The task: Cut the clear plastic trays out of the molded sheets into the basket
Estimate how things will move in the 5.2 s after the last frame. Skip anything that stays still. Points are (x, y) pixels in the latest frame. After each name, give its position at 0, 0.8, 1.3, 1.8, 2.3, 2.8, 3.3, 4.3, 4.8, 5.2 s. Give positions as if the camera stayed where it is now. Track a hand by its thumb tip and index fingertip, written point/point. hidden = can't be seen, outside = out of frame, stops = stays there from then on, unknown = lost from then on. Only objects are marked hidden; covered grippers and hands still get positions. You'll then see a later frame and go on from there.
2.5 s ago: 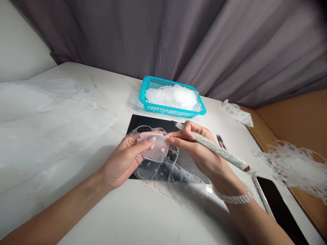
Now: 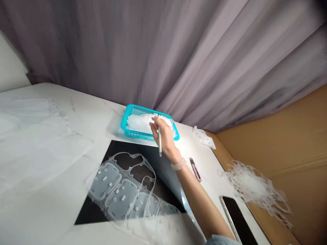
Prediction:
craft knife with white wrapped handle: (159, 138) outside outside (202, 175) (205, 172) (202, 190) (190, 197) (182, 176) (197, 164) (171, 177)
molded clear plastic sheet: (130, 194) (129, 196) (136, 198) (142, 194) (137, 181) (133, 180) (137, 181) (132, 183) (201, 233) (174, 192)
right hand: (153, 123)/(155, 130) outside (180, 243)/outside (185, 168)/(193, 170) (198, 157)/(188, 157) (185, 173)/(178, 168) (179, 180)/(185, 185) (173, 170)/(179, 170) (184, 152)/(191, 155) (160, 169)/(165, 173)

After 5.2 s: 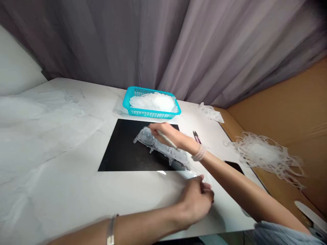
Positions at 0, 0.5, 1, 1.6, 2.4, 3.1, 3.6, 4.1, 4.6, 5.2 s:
craft knife with white wrapped handle: (167, 140) (168, 138) (167, 134) (162, 145) (165, 156) (159, 159) (164, 136) (195, 125) (189, 134) (147, 126)
molded clear plastic sheet: (171, 152) (168, 150) (154, 145) (146, 142) (149, 140) (152, 137) (163, 145) (162, 141) (160, 145) (166, 156)
clear plastic tray: (146, 136) (148, 136) (144, 134) (143, 134) (143, 135) (143, 133) (143, 131) (164, 120) (147, 148) (148, 152)
right hand: (157, 135)/(160, 136) (162, 134)/(164, 132) (154, 127)/(149, 128) (146, 141)/(140, 143) (151, 147)/(145, 146) (147, 145)/(138, 142) (153, 131)/(146, 130) (179, 119)/(173, 118) (180, 119)/(154, 134) (143, 135)/(145, 142)

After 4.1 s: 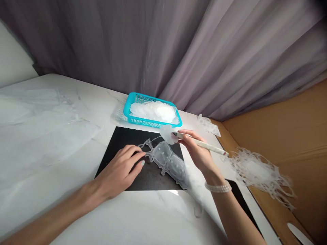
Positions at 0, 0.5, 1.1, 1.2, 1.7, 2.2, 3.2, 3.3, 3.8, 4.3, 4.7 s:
craft knife with white wrapped handle: (201, 144) (201, 160) (151, 140) (150, 143) (169, 131) (171, 137) (175, 137) (175, 137) (176, 137) (174, 144) (188, 143)
molded clear plastic sheet: (169, 162) (168, 169) (172, 178) (171, 179) (174, 167) (174, 172) stops
clear plastic tray: (169, 134) (150, 168) (150, 170) (148, 169) (144, 156) (145, 156) (146, 157) (146, 157) (143, 159) (142, 152) (142, 149)
left hand: (145, 161)/(149, 155) (148, 160)/(152, 156) (155, 159)/(153, 163) (154, 157)/(151, 168) (148, 149)/(151, 150) (146, 149)/(152, 144) (143, 148)/(152, 142) (143, 147)/(152, 142) (139, 146)/(144, 149) (137, 144)/(144, 142) (131, 143)/(139, 144)
right hand: (184, 136)/(177, 133) (192, 141)/(161, 153) (145, 151)/(147, 158) (146, 150)/(148, 159) (165, 135)/(164, 139) (154, 148)/(153, 150) (161, 139)/(156, 149) (161, 140)/(156, 149) (159, 142)/(155, 151) (151, 163)/(153, 160) (153, 154)/(153, 155)

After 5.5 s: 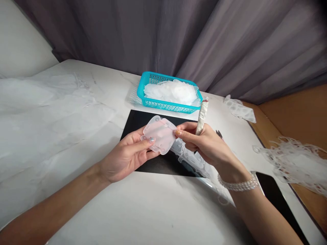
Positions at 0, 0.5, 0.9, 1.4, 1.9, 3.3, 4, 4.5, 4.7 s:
craft knife with white wrapped handle: (201, 120) (206, 117) (201, 121) (240, 82) (228, 99) (182, 134) (189, 120) (196, 118) (188, 122)
molded clear plastic sheet: (191, 159) (191, 159) (191, 159) (185, 149) (182, 150) (180, 158) (178, 140) (175, 146) (173, 146)
clear plastic tray: (160, 135) (162, 138) (167, 151) (196, 92) (159, 79) stops
clear plastic tray: hidden hidden hidden hidden hidden (166, 147) (166, 125) (161, 128) (161, 125)
left hand: (156, 137)/(166, 121) (157, 140)/(169, 124) (160, 148)/(176, 137) (154, 143)/(165, 128) (158, 155)/(168, 144) (154, 140)/(150, 138) (158, 150)/(170, 140) (159, 148)/(156, 147) (164, 147)/(161, 136)
right hand: (175, 132)/(176, 136) (185, 118)/(179, 134) (173, 136)/(174, 137) (204, 86)/(202, 88) (211, 97)/(195, 107) (181, 144)/(182, 143) (186, 124)/(183, 124) (190, 108)/(173, 127) (167, 121)/(165, 126)

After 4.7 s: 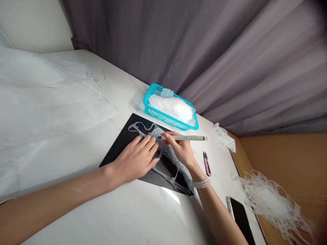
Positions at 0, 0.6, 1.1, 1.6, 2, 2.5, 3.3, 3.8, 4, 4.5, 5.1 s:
craft knife with white wrapped handle: (184, 137) (176, 144) (180, 157) (175, 161) (169, 168) (225, 145) (158, 142) (187, 135) (190, 134) (189, 139) (200, 137)
molded clear plastic sheet: (166, 157) (162, 161) (162, 162) (160, 162) (160, 161) (169, 158) (173, 177) (170, 169) (171, 172) stops
clear plastic tray: (159, 134) (158, 134) (159, 135) (159, 133) (160, 133) (192, 136) (152, 164) (144, 141) (147, 146) (148, 150) (165, 144)
left hand: (157, 156)/(156, 145) (155, 160)/(154, 145) (154, 159)/(154, 144) (152, 157)/(153, 152) (155, 160)/(156, 149) (156, 158)/(158, 148) (159, 152)/(159, 157) (149, 134)/(145, 137) (153, 131)/(148, 134) (149, 133)/(151, 136) (144, 132)/(148, 133)
right hand: (167, 133)/(162, 136) (158, 140)/(153, 143) (162, 148)/(156, 149) (159, 147)/(152, 142) (158, 149)/(149, 143) (210, 133)/(207, 130) (157, 143)/(162, 153) (177, 140)/(175, 145) (176, 135)/(172, 139) (164, 146)/(166, 156) (170, 141)/(169, 147)

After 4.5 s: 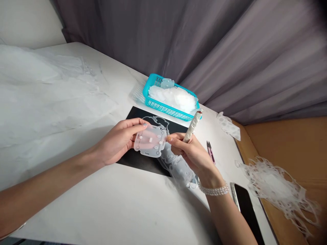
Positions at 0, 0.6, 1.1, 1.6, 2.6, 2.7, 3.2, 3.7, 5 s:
craft knife with white wrapped handle: (192, 128) (203, 125) (209, 123) (194, 126) (187, 145) (188, 160) (172, 184) (186, 228) (202, 163)
molded clear plastic sheet: (175, 163) (175, 163) (175, 163) (175, 163) (173, 159) (170, 158) (170, 155) (157, 189) (159, 143)
clear plastic tray: (150, 141) (167, 135) (155, 143) (155, 144) hidden hidden hidden hidden hidden
left hand: (150, 124)/(152, 127) (145, 123)/(150, 125) (143, 119)/(161, 131) (144, 118)/(161, 130) (154, 140)/(159, 135) (153, 143)/(160, 138) (156, 148)/(161, 147) unknown
right hand: (167, 136)/(169, 146) (172, 132)/(171, 137) (185, 124)/(178, 130) (176, 129)/(171, 136) (183, 137)/(184, 134) (185, 152)/(185, 151) (178, 180)/(178, 176) (191, 191)/(181, 193) (180, 152)/(176, 153)

